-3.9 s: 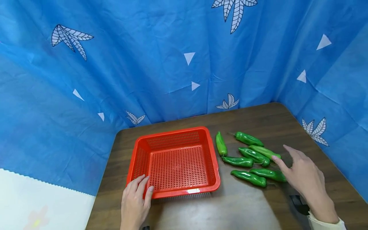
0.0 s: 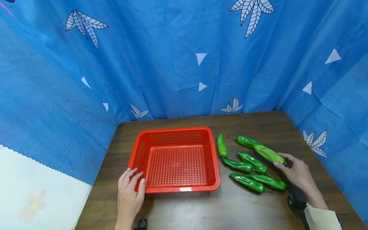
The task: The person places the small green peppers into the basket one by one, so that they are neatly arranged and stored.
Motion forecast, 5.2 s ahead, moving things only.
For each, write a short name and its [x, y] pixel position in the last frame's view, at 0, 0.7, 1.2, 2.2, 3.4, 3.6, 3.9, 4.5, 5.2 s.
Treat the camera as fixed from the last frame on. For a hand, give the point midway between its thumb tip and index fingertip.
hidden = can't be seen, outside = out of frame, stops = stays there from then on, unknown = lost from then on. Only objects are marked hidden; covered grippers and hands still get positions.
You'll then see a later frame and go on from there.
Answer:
light green pepper: [269, 154] [263, 139] [255, 124] [214, 117] [175, 116] [170, 118] [163, 122] [159, 132] [158, 139]
right hand: [279, 159] [274, 145] [265, 129] [222, 120] [182, 119] [177, 121] [170, 125] [165, 134] [163, 140]

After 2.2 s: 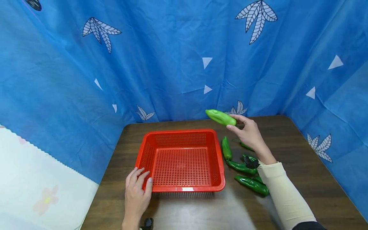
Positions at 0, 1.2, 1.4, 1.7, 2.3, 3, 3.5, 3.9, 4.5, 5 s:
light green pepper: [221, 118] [184, 116] [179, 119] [173, 123] [167, 133] [166, 139] [166, 144] [166, 146] [166, 149] [166, 151]
right hand: [229, 121] [190, 120] [185, 122] [179, 125] [173, 135] [171, 141] [171, 144] [170, 147] [170, 150] [170, 152]

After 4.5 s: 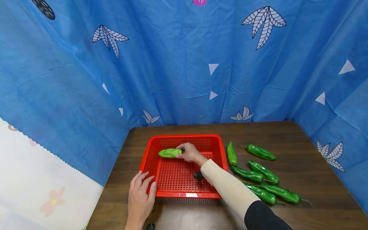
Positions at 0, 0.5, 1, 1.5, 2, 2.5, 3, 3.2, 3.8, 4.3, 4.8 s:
right hand: [175, 154] [175, 156] [175, 156] [175, 156] [175, 156] [175, 154] [176, 154] [176, 154] [177, 144] [179, 139] [184, 134]

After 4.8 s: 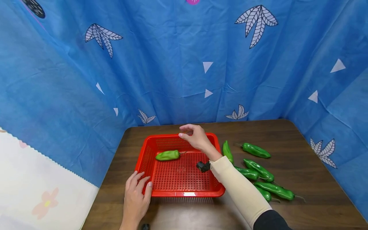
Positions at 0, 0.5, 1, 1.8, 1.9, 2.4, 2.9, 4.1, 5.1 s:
right hand: [179, 133] [189, 125] [203, 123] [230, 122] [233, 122] [249, 122] [262, 125] [268, 140] [263, 147]

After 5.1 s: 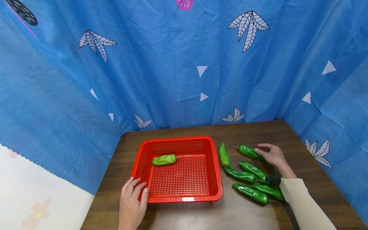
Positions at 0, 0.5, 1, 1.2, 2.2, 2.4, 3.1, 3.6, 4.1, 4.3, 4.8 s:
dark green pepper: [252, 153] [251, 153] [251, 152] [251, 153] [252, 151] [251, 150] [251, 146] [250, 144] [245, 139] [243, 137] [236, 135]
right hand: [258, 148] [257, 152] [256, 155] [255, 155] [256, 154] [256, 153] [255, 148] [255, 146] [250, 141] [248, 140] [242, 137]

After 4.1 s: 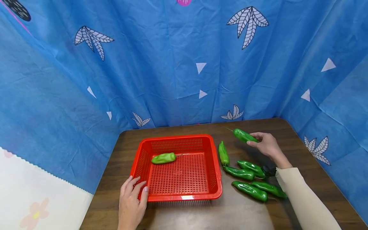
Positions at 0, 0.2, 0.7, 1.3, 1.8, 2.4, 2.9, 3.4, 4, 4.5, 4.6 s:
dark green pepper: [246, 137] [244, 135] [238, 132] [229, 130] [223, 125] [213, 124] [204, 125] [193, 127] [179, 129] [170, 134] [167, 135]
right hand: [250, 139] [247, 138] [241, 135] [232, 132] [227, 128] [215, 126] [206, 128] [196, 129] [181, 131] [172, 136] [170, 138]

